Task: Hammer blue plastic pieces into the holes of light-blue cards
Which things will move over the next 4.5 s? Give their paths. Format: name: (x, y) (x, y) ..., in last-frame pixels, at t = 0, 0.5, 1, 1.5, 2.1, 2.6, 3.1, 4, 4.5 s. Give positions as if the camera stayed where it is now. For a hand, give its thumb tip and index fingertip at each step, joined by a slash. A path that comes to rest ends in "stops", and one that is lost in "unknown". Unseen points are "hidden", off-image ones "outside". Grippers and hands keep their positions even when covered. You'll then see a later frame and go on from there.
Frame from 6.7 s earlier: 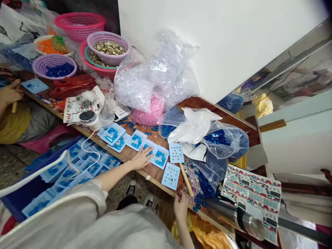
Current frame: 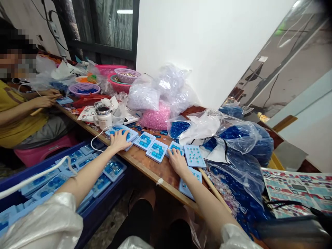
light-blue card with holes: (195, 156) (195, 156) (195, 156) (195, 156) (193, 155) (163, 162) (162, 159) stops
wooden-handled hammer: (214, 188) (214, 188) (214, 188) (214, 188) (214, 188) (201, 167) (230, 174) (234, 227) (232, 226)
light-blue card filled with blue pieces: (176, 149) (174, 149) (159, 145) (160, 136) stops
light-blue card filled with blue pieces: (157, 150) (157, 150) (154, 153) (157, 142) hidden hidden hidden hidden hidden
left hand: (131, 142)/(128, 131) (140, 146)/(143, 137) (149, 159)/(150, 146) (149, 145)/(152, 134) (178, 165)/(180, 154) (164, 166)/(168, 162) (201, 184)/(198, 181) (206, 172)/(210, 174) (190, 169)/(188, 167)
right hand: (172, 157)/(168, 150) (168, 157)/(168, 150) (155, 156)/(156, 146) (157, 149)/(157, 136) (188, 156)/(202, 148) (205, 180)/(203, 174) (228, 189)/(225, 180) (229, 209)/(223, 202) (228, 208)/(222, 202)

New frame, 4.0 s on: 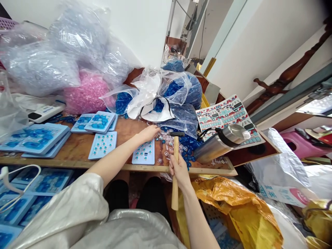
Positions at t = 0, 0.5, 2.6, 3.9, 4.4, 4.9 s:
wooden-handled hammer: (176, 166) (174, 167) hidden (169, 165) (168, 165) (157, 157)
left hand: (156, 133)/(161, 133) (138, 139)/(138, 137) (140, 121)/(142, 122) (143, 127)/(144, 125) (143, 142)/(144, 141) (141, 143)/(144, 135)

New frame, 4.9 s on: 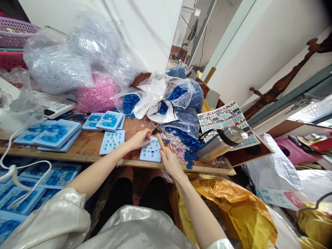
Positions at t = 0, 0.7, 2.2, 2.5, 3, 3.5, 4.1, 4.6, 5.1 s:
wooden-handled hammer: (165, 154) (176, 169) (176, 164) (176, 163) (175, 162) (172, 157) (176, 160) (180, 162) (173, 166)
left hand: (149, 141)/(152, 134) (154, 138)/(155, 136) (159, 139)/(159, 138) (160, 140)/(161, 139) (159, 143)/(158, 141) (159, 143)/(156, 140) (158, 134)/(158, 133) (166, 137)/(167, 135) (154, 151)/(154, 150)
right hand: (162, 151)/(161, 153) (172, 161)/(169, 159) (172, 157)/(169, 154) (172, 157)/(168, 154) (171, 157)/(168, 154) (168, 155)/(165, 153) unknown

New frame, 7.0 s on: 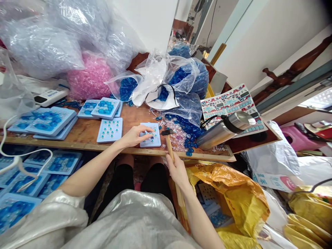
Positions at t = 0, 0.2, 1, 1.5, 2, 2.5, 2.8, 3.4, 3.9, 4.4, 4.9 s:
small translucent plastic piece: hidden hidden (155, 136) (150, 136) (146, 137) (153, 144) (153, 145) (154, 144) (150, 142) (151, 146) (153, 148)
left hand: (151, 136)/(154, 133) (152, 139)/(153, 135) (156, 138)/(153, 135) (152, 140)/(151, 134) (147, 138)/(147, 136) (156, 149)/(151, 145) (157, 148)/(152, 145) (155, 148)/(153, 143) (154, 148)/(149, 142) (154, 152)/(150, 145) (155, 153)/(152, 148)

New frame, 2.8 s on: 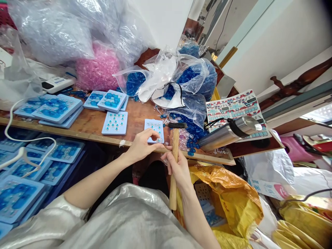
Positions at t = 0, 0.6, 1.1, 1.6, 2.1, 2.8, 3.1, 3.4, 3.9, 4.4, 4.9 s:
small translucent plastic piece: (160, 141) (160, 141) (157, 138) (158, 142) (159, 144) (166, 149) stops
left hand: (163, 145)/(158, 141) (161, 145)/(159, 139) (161, 144)/(155, 138) (161, 149)/(157, 142) (162, 149)/(158, 144) (165, 152)/(169, 148) (166, 153)/(168, 148) (163, 151)/(165, 147) (163, 153)/(164, 148) (164, 155)/(162, 140) (164, 152)/(161, 137)

